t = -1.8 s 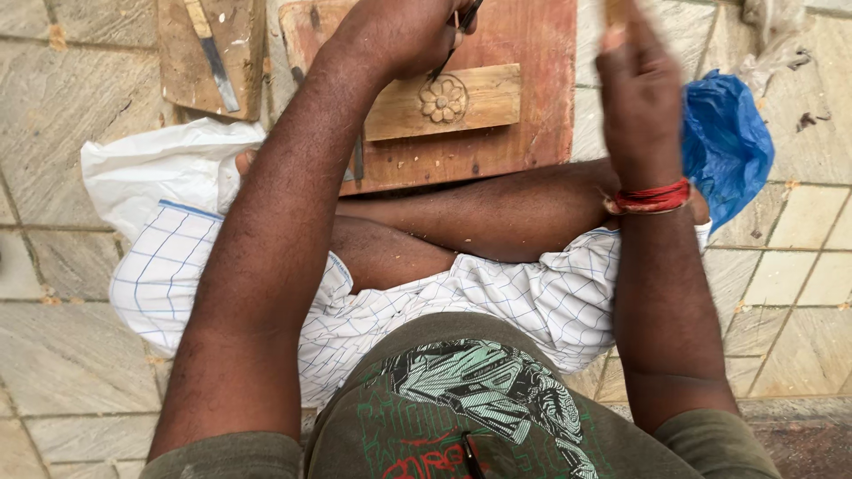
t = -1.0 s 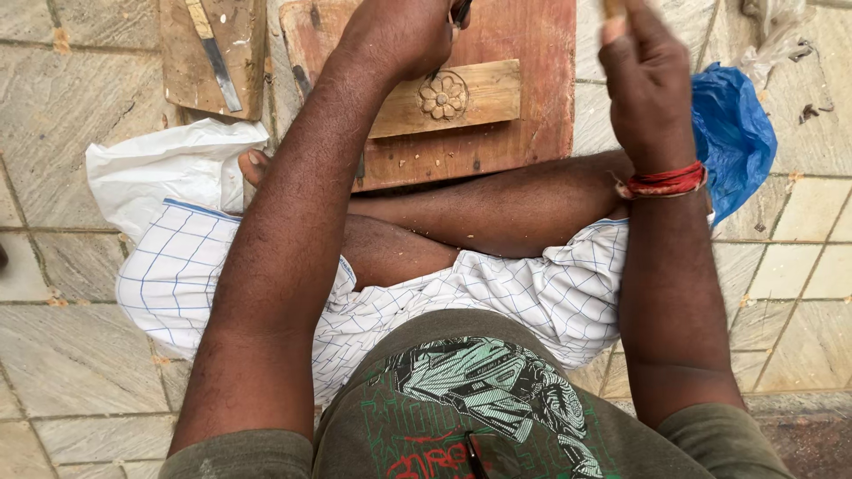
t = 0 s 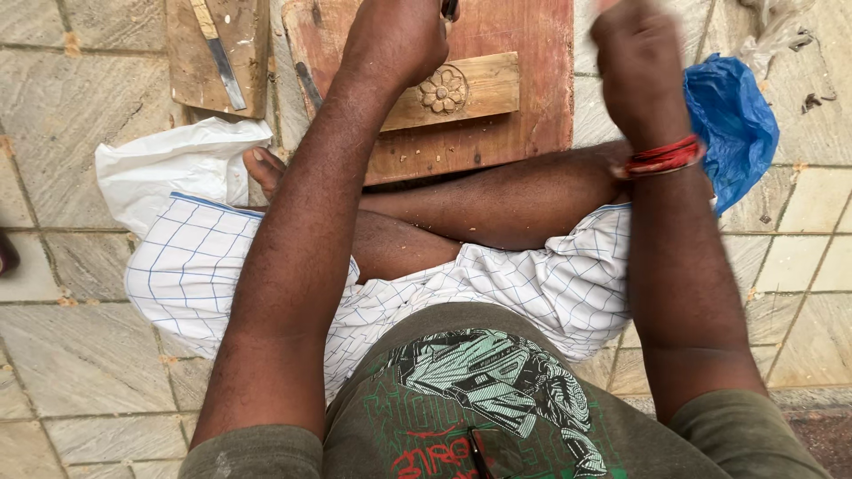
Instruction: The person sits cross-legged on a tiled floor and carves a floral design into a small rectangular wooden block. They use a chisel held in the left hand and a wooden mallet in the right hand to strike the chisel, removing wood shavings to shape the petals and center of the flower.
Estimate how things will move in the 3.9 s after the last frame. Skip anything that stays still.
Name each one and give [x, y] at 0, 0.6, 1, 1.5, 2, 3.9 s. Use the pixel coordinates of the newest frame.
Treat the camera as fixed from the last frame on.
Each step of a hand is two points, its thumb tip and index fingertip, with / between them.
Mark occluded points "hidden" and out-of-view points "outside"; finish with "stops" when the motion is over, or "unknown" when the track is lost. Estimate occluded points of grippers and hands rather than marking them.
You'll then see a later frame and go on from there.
flat wooden mallet stick: hidden hidden hidden hidden [555, 22] [282, 101]
thin dark metal chisel: [450, 9] [442, 11] [441, 16] [427, 22] [416, 27] [360, 99]
left hand: [427, 24]/[438, 15] [419, 20]/[431, 12] [422, 29]/[421, 19] [419, 40]/[412, 19] [411, 53]/[408, 39] [380, 88]/[392, 91]
right hand: [604, 6]/[599, 46] [597, 3]/[601, 45] [586, 14]/[595, 57] [581, 21]/[574, 31] [569, 48]/[564, 18] [383, 79]/[370, 35]

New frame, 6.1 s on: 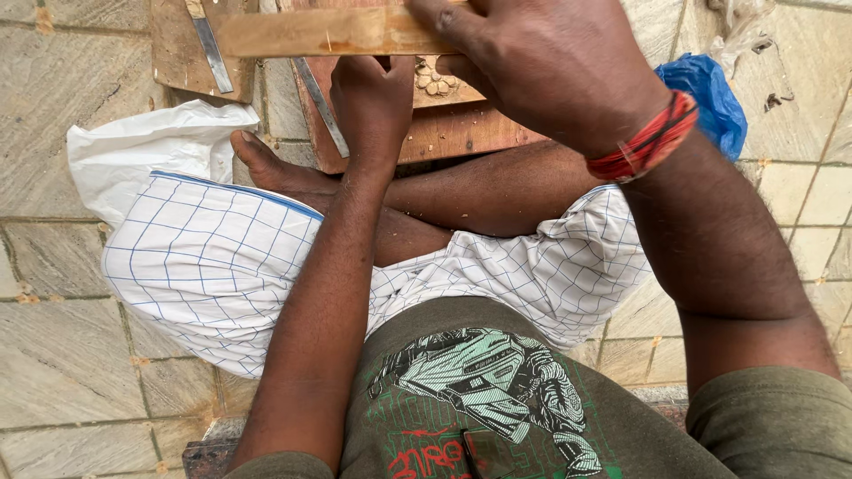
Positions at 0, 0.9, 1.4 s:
flat wooden mallet stick: [339, 33] [406, 22] [439, 17]
thin dark metal chisel: [383, 63] [357, 41] [364, 48]
left hand: [395, 54]/[392, 70] [380, 40]/[360, 27] [387, 46]/[371, 38]
right hand: [450, 50]/outside outside/[599, 31] [469, 61]/[478, 9]

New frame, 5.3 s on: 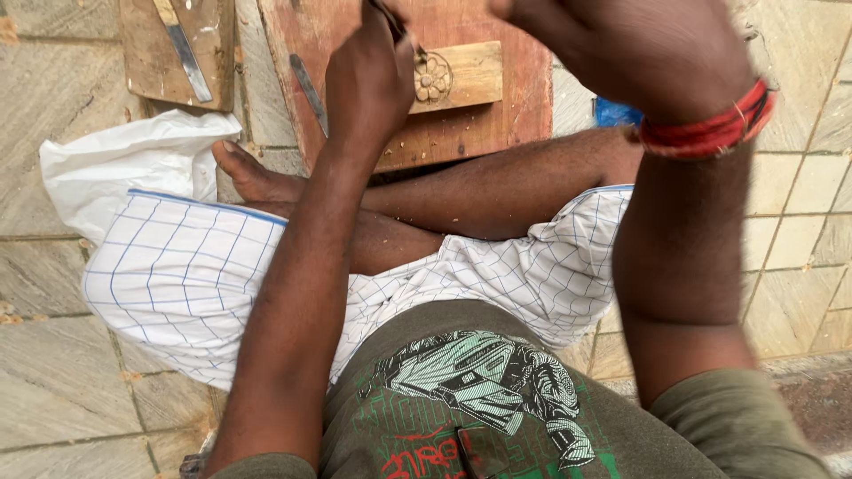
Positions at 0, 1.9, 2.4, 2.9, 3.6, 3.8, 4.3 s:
flat wooden mallet stick: hidden [576, 48] [660, 47] [693, 43] [674, 29] [601, 34] [643, 29]
thin dark metal chisel: [395, 23] [491, 25] [505, 23] [496, 19] [484, 14] [482, 14] [472, 16]
left hand: [406, 39]/[391, 16] [481, 20]/[485, 23] [479, 21]/[483, 19] unknown

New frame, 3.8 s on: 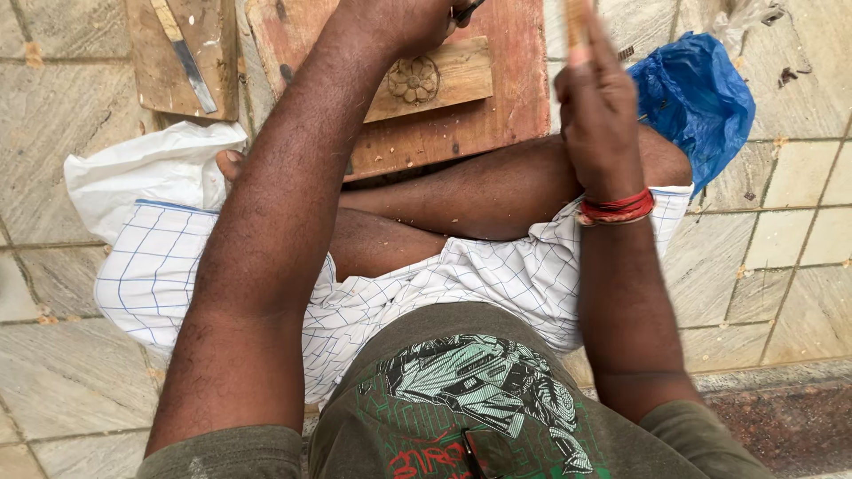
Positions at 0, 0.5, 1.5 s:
flat wooden mallet stick: [576, 25] [616, 17] [611, 18]
thin dark metal chisel: [465, 12] [454, 14] [372, 54]
left hand: [443, 18]/[449, 11] [440, 12]/[444, 11] [375, 59]/[366, 45]
right hand: [581, 54]/[591, 5] [595, 47]/outside [612, 34]/outside

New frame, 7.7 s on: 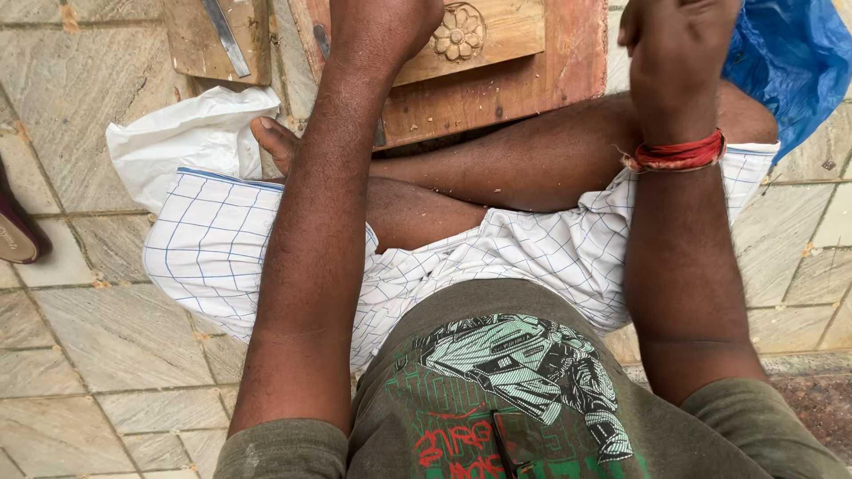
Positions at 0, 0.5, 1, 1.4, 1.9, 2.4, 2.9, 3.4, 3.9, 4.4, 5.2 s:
flat wooden mallet stick: hidden hidden [620, 0] [643, 8] [669, 16] outside outside [660, 7] [602, 24] [532, 24] [598, 11]
thin dark metal chisel: hidden hidden hidden [395, 76] [297, 93] [289, 91] stops
flat steel chisel: [379, 133] [379, 133] [379, 133] [379, 133] [379, 133] [379, 133] [332, 59] [390, 10] [395, 9] [390, 8] [382, 6]
right hand: outside/[620, 21] outside/[620, 30] [600, 5]/[610, 37] outside/[640, 1] outside outside outside outside [585, 38]/[603, 14] [509, 39]/outside [585, 25]/outside

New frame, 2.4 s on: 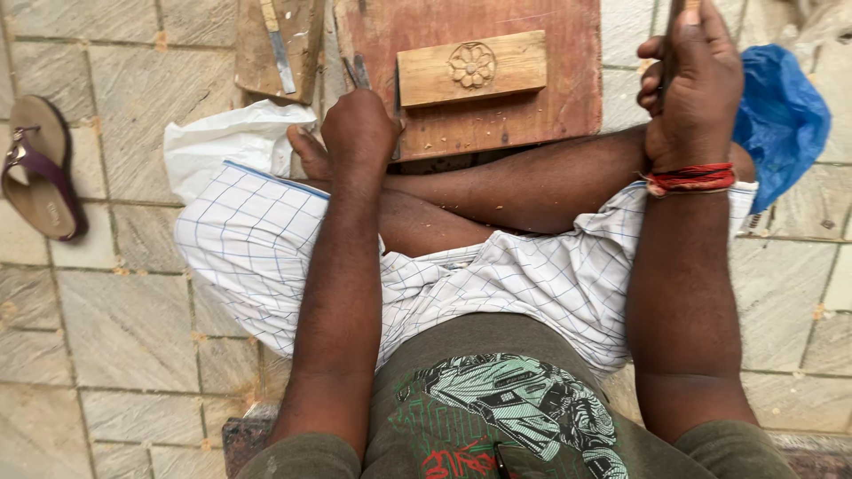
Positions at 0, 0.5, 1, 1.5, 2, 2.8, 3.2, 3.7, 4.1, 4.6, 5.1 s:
flat wooden mallet stick: [682, 20] [682, 24] [665, 40] [613, 43] [553, 33] [611, 36] [611, 49] [584, 47] [590, 49] [597, 52] [497, 45]
flat steel chisel: [397, 93] [377, 62] [431, 24] [434, 25] [432, 22] [428, 16] [439, 25] hidden hidden hidden [453, 30]
left hand: [405, 124]/[379, 125] [389, 74]/[375, 86] [432, 21]/[423, 19] [447, 31]/[432, 29] [451, 24]/[442, 19] [434, 24]/[433, 33] [441, 31]/[434, 31] [441, 36]/[432, 36] [444, 36]/[435, 31] [446, 45]/[436, 19] [447, 56]/[441, 26]
right hand: [692, 14]/outside [697, 21]/outside [685, 16]/[662, 12] [597, 52]/[614, 37] [533, 44]/outside [599, 46]/[604, 14] [592, 62]/[632, 1] [568, 57]/[574, 29] [610, 44]/[599, 30] [583, 65]/[606, 5] [493, 102]/[513, 43]

